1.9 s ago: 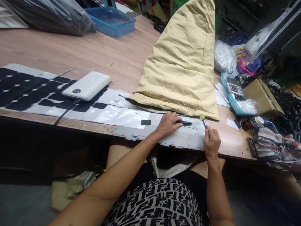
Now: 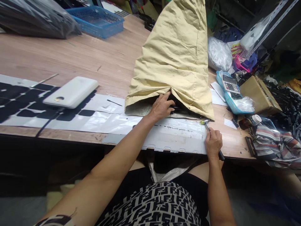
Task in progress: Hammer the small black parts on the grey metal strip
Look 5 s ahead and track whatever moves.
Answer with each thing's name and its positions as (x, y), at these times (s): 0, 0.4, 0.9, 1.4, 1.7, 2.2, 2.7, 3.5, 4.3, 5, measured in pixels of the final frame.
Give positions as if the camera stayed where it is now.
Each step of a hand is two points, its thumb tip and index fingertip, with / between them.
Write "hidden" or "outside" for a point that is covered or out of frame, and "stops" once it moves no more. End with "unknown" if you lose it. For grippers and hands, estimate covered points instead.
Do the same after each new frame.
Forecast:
small hammer with yellow-green head: (210, 132) (209, 132) (203, 132) (185, 132) (189, 131) (208, 130) (211, 132) (212, 131) (209, 127) (208, 127)
small black part: hidden (179, 125) (178, 125) (177, 124) (178, 123) (180, 124) (176, 161) hidden hidden hidden
left hand: (173, 109)/(175, 106) (176, 126)/(177, 124) (178, 126)/(178, 124) (177, 125)/(177, 125) (177, 125)/(178, 123) (179, 125)/(178, 124) (172, 161)/(173, 158) (155, 125)/(155, 128) (152, 125)/(155, 124) (151, 124)/(155, 124)
right hand: (210, 133)/(209, 128) (210, 133)/(209, 128) (204, 135)/(202, 129) (187, 134)/(183, 128) (191, 133)/(187, 128) (208, 129)/(206, 125) (212, 129)/(211, 126) (211, 129)/(211, 125) (209, 128)/(210, 123) (210, 134)/(211, 122)

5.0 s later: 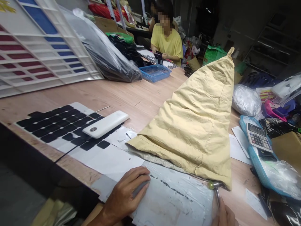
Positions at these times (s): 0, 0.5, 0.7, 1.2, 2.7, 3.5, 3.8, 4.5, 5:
small hammer with yellow-green head: (219, 201) (219, 202) (219, 202) (219, 206) (221, 209) (219, 209) (220, 209) (225, 217) (181, 215)
small black part: hidden hidden hidden hidden hidden (172, 169) (174, 190) (175, 187) (175, 183)
left hand: (145, 181)/(150, 181) (144, 181)/(149, 181) (143, 181)/(149, 182) (143, 182)/(149, 183) (154, 178)/(158, 176) (173, 172)/(173, 169) (174, 195)/(177, 187) (175, 189)/(177, 185) (176, 187)/(179, 184)

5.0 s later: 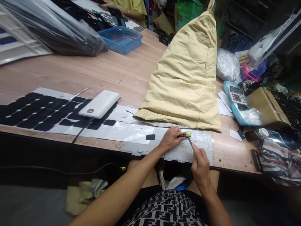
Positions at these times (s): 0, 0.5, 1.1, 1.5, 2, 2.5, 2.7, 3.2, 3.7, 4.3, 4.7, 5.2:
small hammer with yellow-green head: (192, 145) (195, 145) (211, 141) (210, 142) (210, 142) (211, 142) (210, 142) (210, 143) (211, 142) (197, 146) (199, 145) (220, 142)
small black part: (182, 135) (184, 135) (184, 138) (184, 181) hidden hidden hidden hidden hidden hidden hidden hidden
left hand: (184, 137)/(185, 135) (184, 137)/(185, 134) (185, 138)/(184, 137) (180, 179)/(183, 177) (182, 144)/(183, 145) (181, 119)/(183, 111) (183, 120)/(181, 117) (181, 138)/(185, 135) (186, 141)/(187, 136) (188, 137)/(188, 136) (188, 137)/(189, 134) (187, 137)/(186, 138)
right hand: (196, 154)/(191, 143) (200, 153)/(196, 143) (213, 145)/(211, 139) (211, 145)/(210, 139) (212, 145)/(211, 139) (212, 145)/(211, 140) (212, 146)/(210, 140) (212, 146)/(211, 140) (213, 145)/(211, 142) (201, 153)/(197, 143) (203, 153)/(199, 143) (220, 144)/(219, 139)

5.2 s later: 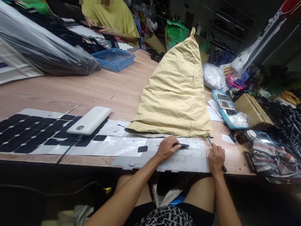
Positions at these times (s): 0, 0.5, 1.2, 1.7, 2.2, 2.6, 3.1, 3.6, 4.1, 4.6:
small black part: (182, 145) (180, 147) (178, 148) (178, 149) (178, 187) hidden hidden hidden hidden hidden
small black part: hidden hidden hidden hidden hidden hidden hidden hidden (168, 128) (180, 148)
left hand: (180, 144)/(179, 146) (179, 141)/(171, 149) (178, 142)/(171, 149) (178, 142)/(170, 148) (175, 184)/(172, 191) (176, 187)/(175, 188) (169, 133)/(172, 130) (174, 126)/(173, 122) (170, 131)/(168, 129) (180, 151)/(180, 148)
right hand: (213, 148)/(212, 143) (211, 148)/(211, 146) (218, 149)/(218, 147) (218, 150)/(217, 148) (216, 148)/(216, 146) stops

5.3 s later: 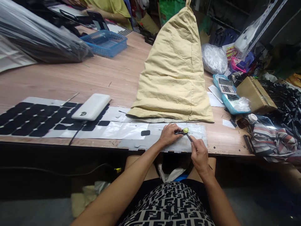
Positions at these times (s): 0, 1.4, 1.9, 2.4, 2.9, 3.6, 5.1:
small hammer with yellow-green head: (191, 139) (214, 135) stops
small black part: (180, 132) (185, 160) hidden hidden hidden hidden hidden
left hand: (182, 134)/(181, 132) (182, 158)/(184, 156) (172, 171)/(175, 170) (168, 118)/(170, 115) (179, 114)/(175, 114) (180, 136)/(180, 133) (180, 137)/(179, 135)
right hand: (193, 143)/(189, 135) (213, 135)/(213, 131) stops

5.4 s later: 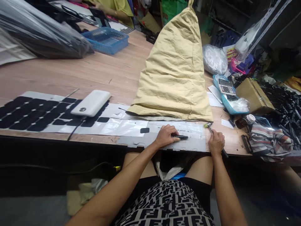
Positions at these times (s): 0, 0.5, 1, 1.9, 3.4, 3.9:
small hammer with yellow-green head: (213, 134) (213, 134) (213, 134) (213, 134) (198, 136) (191, 136)
small black part: (181, 137) (177, 167) hidden hidden hidden hidden
left hand: (179, 139)/(177, 137) (174, 166)/(175, 164) (172, 132)/(173, 130) (167, 111)/(163, 107) (181, 133)/(182, 130) (181, 133)/(182, 130)
right hand: (213, 135)/(213, 130) (214, 135)/(213, 130) (214, 135)/(213, 130) (213, 135)/(213, 131) (201, 138)/(198, 132) (192, 138)/(189, 131)

